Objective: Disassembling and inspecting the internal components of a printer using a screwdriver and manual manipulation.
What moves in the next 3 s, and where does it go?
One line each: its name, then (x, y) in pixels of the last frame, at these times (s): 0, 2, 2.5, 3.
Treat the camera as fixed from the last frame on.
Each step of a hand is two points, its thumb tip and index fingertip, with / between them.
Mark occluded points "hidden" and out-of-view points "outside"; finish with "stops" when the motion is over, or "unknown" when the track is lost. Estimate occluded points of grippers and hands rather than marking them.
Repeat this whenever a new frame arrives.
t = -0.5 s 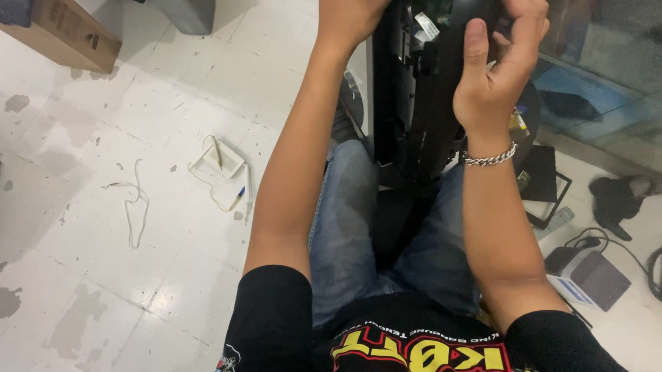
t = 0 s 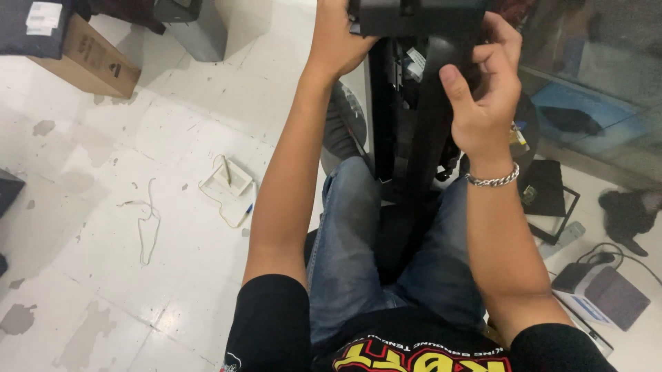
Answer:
black printer body: (398, 109) hidden hidden (413, 106)
black plastic printer cover: (437, 88) (475, 93) (473, 88) (472, 83)
right hand: (448, 70)/(458, 63) (475, 15)/(499, 19) unknown

